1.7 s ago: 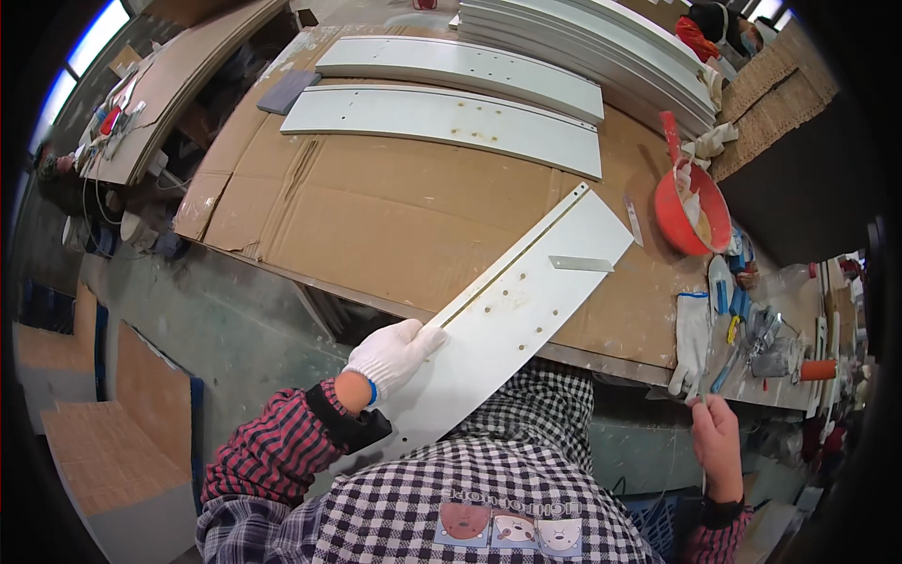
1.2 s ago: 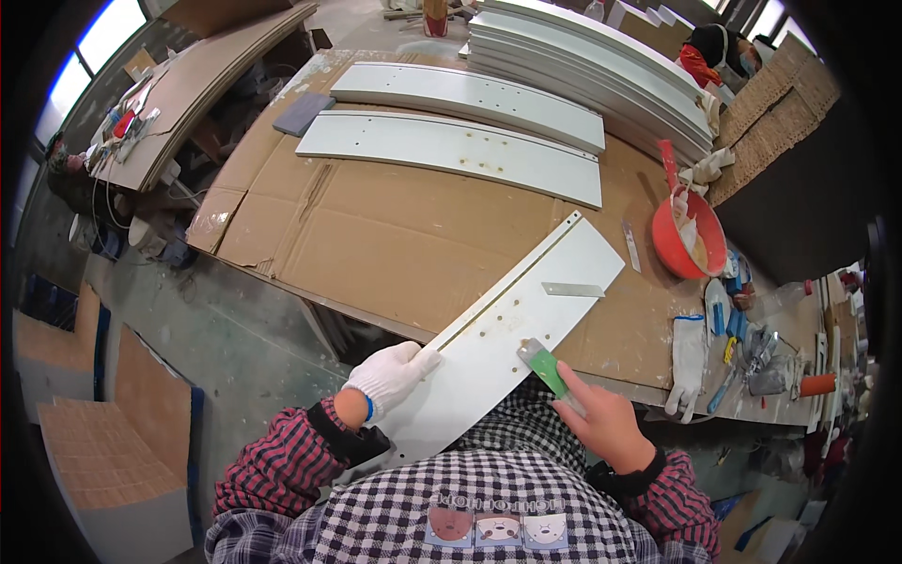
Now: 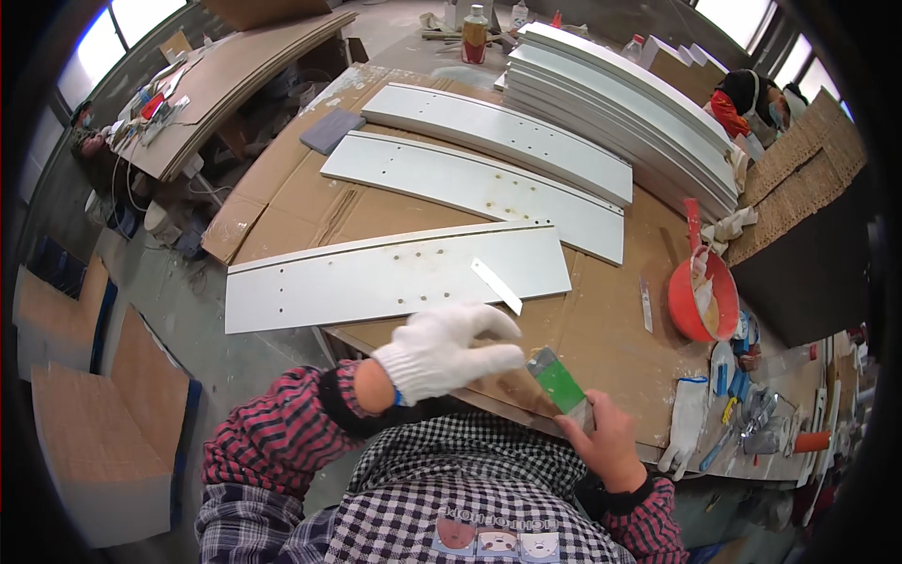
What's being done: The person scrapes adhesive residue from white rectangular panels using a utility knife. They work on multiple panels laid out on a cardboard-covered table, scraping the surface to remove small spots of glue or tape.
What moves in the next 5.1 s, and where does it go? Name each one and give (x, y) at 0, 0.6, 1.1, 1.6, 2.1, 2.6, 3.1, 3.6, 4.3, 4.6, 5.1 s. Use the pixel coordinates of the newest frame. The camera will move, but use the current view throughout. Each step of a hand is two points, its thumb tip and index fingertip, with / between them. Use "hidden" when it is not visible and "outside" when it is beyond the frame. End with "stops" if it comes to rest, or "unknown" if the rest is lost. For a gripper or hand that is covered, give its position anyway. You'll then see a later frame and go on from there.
white grooved panel with drilled holes: (399, 276) (399, 276) (399, 276) (399, 276) (399, 276) (399, 276) (399, 276) (387, 284) (394, 311) stops
green-taped metal scraper: (558, 385) (563, 400) (538, 398) (542, 398) (541, 386) (559, 343) (515, 262) (616, 366) (454, 301) (451, 299) (452, 311)
silver utility knife blade: (496, 285) (496, 285) (496, 285) (496, 285) (496, 285) (496, 285) (489, 275) (591, 382) (590, 384) stops
left hand: (511, 354)/(505, 338) (447, 414)/(425, 433) (511, 381)/(506, 380) (504, 390)/(511, 365) (508, 369)/(495, 366) (418, 401)/(419, 400) (288, 370)/(312, 376) (253, 317)/(275, 311) (282, 357)/(295, 348) stops
right hand: (555, 423)/(584, 394) (558, 435)/(585, 405) (534, 434)/(561, 402) (533, 430)/(560, 399) (533, 424)/(558, 394) (557, 380)/(572, 363) (513, 300)/(540, 292) (617, 407)/(630, 384) (463, 345)/(464, 298) (460, 342)/(462, 296) (460, 353)/(464, 305)

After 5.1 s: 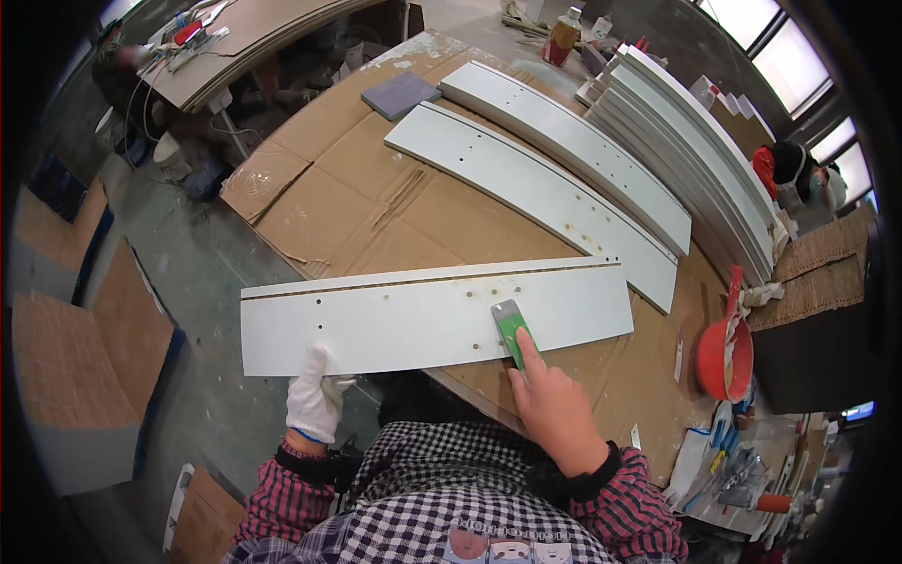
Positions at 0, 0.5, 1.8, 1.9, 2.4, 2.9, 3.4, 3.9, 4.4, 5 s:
white grooved panel with drilled holes: (440, 317) (438, 311) (460, 301) (462, 302) (465, 304) (464, 301) (465, 304) (462, 306) (465, 301) (451, 326)
green-taped metal scraper: (512, 331) (509, 312) (524, 306) (522, 295) (525, 319) (522, 299) (522, 299) (504, 313) (520, 285) (471, 291)
left hand: (311, 346)/(325, 336) (316, 349)/(332, 338) (462, 285)/(466, 254) (462, 286)/(466, 254) (460, 287)/(466, 256) (459, 289)/(466, 253) (458, 289)/(464, 251) stops
right hand: (512, 376)/(525, 328) (508, 355)/(521, 311) (522, 351)/(533, 310) (519, 343)/(530, 302) (523, 362)/(531, 323) (519, 349)/(528, 310) (519, 346)/(530, 304) (506, 352)/(514, 310) (518, 328)/(540, 277) (486, 346)/(501, 275)

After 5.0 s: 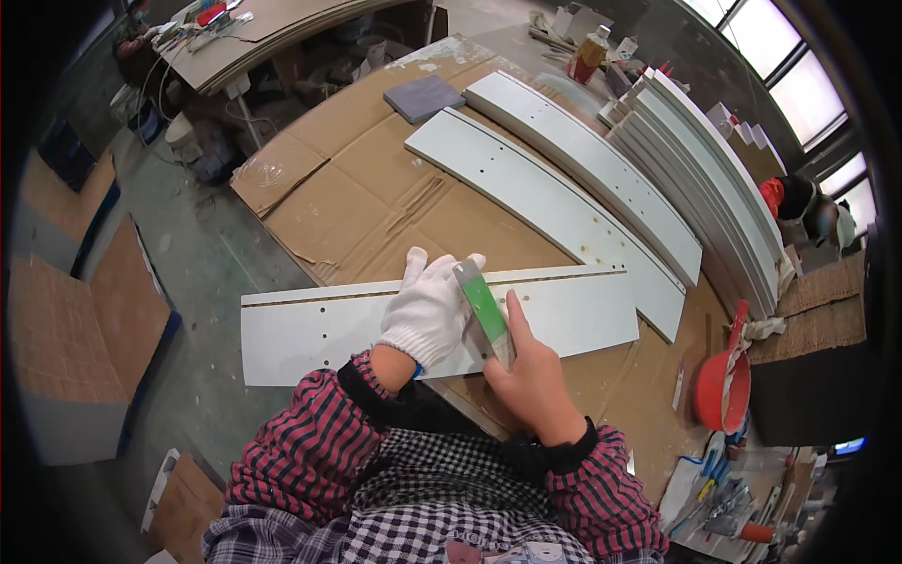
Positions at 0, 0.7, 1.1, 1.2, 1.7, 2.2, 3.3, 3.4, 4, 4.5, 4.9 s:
white grooved panel with drilled holes: (458, 338) (445, 324) (452, 328) (449, 326) (452, 323) (427, 254) (311, 167) stops
green-taped metal scraper: (483, 306) (662, 316) (544, 351) (493, 369) (466, 358) (589, 385) (609, 404) (609, 404) (667, 350) (682, 327) (666, 387)
left hand: (464, 302)/(477, 260) (237, 331)/(238, 319) (258, 340)/(274, 334) (258, 341)/(274, 333) (255, 345)/(278, 339) (241, 372)/(267, 359) (309, 388)/(317, 390) (317, 388)/(322, 392) (603, 439)/(613, 329) (638, 456)/(643, 348) (609, 356)/(647, 337)
right hand: (494, 363)/(516, 293) (646, 350)/(658, 326) (563, 385)/(569, 343) (534, 392)/(532, 359) (503, 393)/(504, 352) (585, 426)/(599, 396) (602, 436)/(614, 415) (609, 438)/(623, 415) (633, 399)/(639, 378) (644, 363)/(649, 347) (640, 421)/(653, 390)

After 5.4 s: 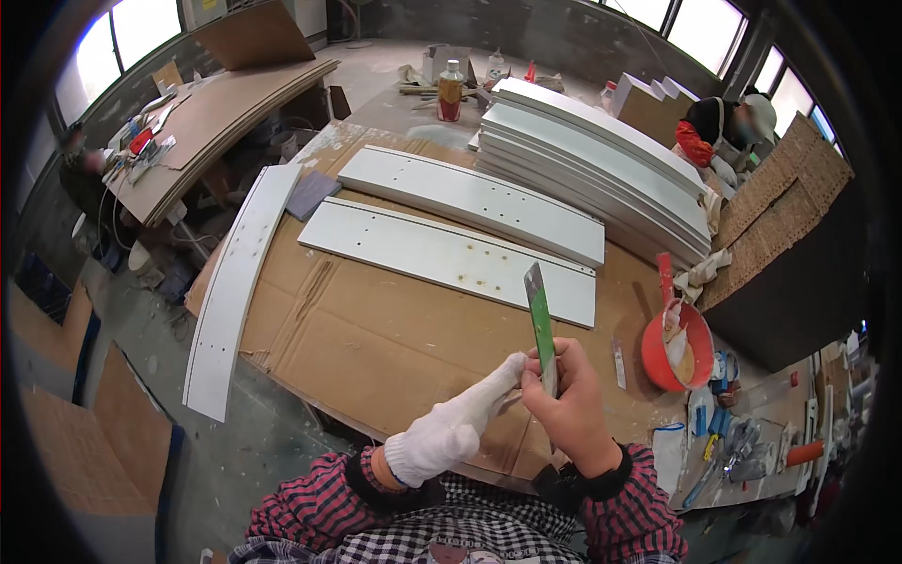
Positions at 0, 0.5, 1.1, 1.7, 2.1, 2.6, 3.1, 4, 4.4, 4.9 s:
white grooved panel with drilled holes: (448, 257) (448, 257) (448, 257) (450, 258) (448, 284) (445, 357) (447, 369) (438, 399) (446, 401) (454, 388)
green-taped metal scraper: (541, 321) (576, 301) (545, 309) (590, 290) (577, 317) (587, 429) (582, 412) (523, 415) (520, 414) (523, 421)
left hand: (471, 432)/(517, 360) (402, 404)/(493, 375) (445, 416)/(466, 427) (337, 227)/(311, 217) (331, 258)/(303, 246) (315, 377)/(284, 343) (441, 395)/(424, 337) (397, 442)/(411, 411) (440, 422)/(434, 384) (462, 400)/(443, 353)
right hand: (520, 379)/(529, 356) (560, 352)/(579, 325) (537, 352)/(552, 332) (587, 320)/(598, 315) (582, 346)/(596, 333) (591, 456)/(603, 442) (581, 447)/(599, 402) (533, 466)/(529, 423) (515, 451)/(526, 415) (527, 459)/(529, 425)

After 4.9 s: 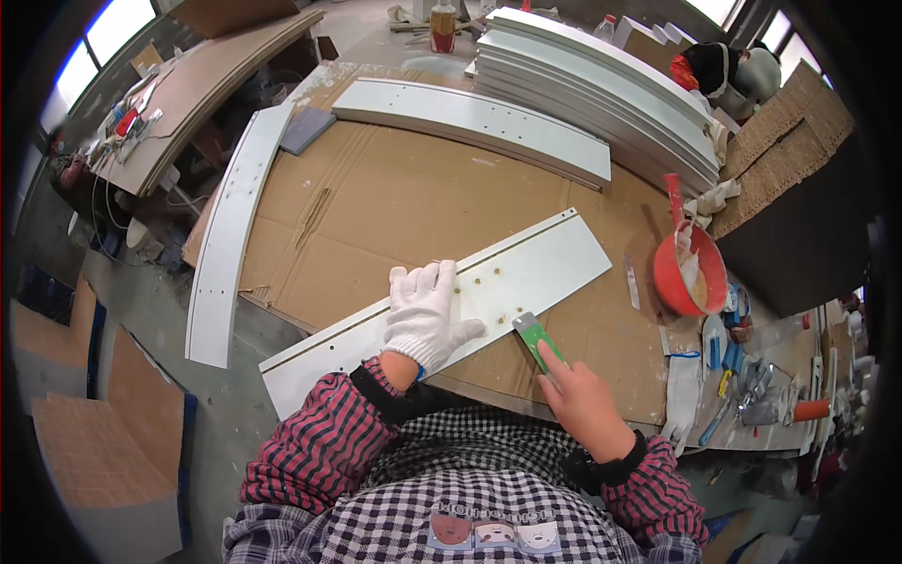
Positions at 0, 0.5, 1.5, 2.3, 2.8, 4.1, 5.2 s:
green-taped metal scraper: (536, 341) (525, 318) (548, 337) (528, 330) (521, 332) (514, 341) (513, 331)
left hand: (471, 319)/(449, 270) (474, 332)/(452, 269) (476, 328)/(453, 268) (473, 318)/(451, 264) (458, 297)/(450, 261) (455, 297)/(455, 269) (451, 285)/(450, 259)
right hand: (542, 384)/(542, 345) (533, 368)/(532, 327) (560, 381)/(556, 342) (532, 372)/(532, 330) (521, 377)/(525, 336) (513, 385)/(520, 346) (507, 372)/(517, 333)

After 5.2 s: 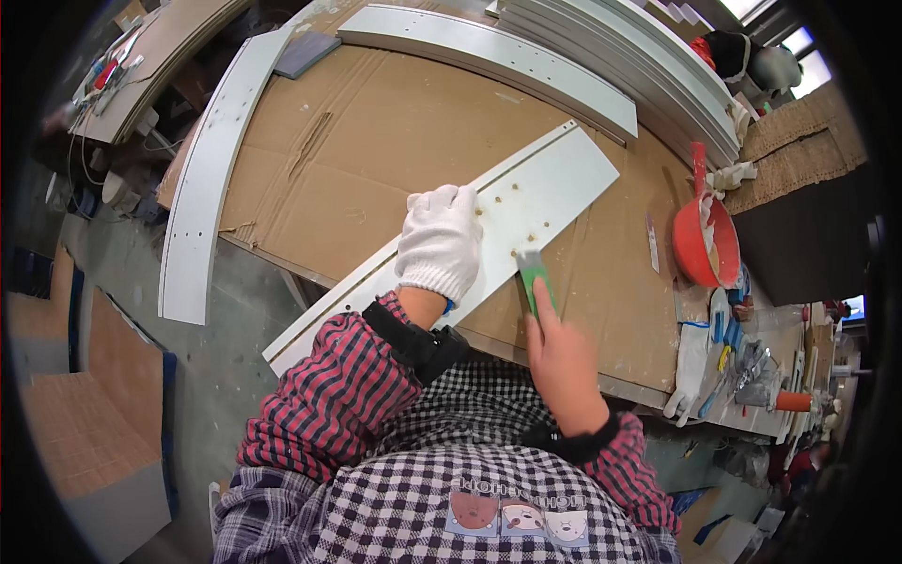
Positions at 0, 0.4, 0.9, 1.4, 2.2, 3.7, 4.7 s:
white grooved panel with drilled holes: (479, 240) (478, 237) (481, 231) (483, 224) (482, 220) (447, 225) (447, 225)
green-taped metal scraper: (536, 282) (546, 239) (533, 273) (536, 272) (558, 245) (563, 313) (558, 316)
left hand: (472, 226)/(472, 197) (471, 224)/(471, 195) (474, 230)/(473, 199) (473, 227)/(472, 197) (472, 229)/(471, 199) (536, 245)/(553, 261) (542, 268)/(539, 271)
right hand: (528, 327)/(540, 285) (537, 280)/(549, 245) (528, 309)/(541, 266) (532, 310)/(545, 267) (550, 286)/(575, 236) (559, 344)/(521, 319) (552, 341)/(518, 319)

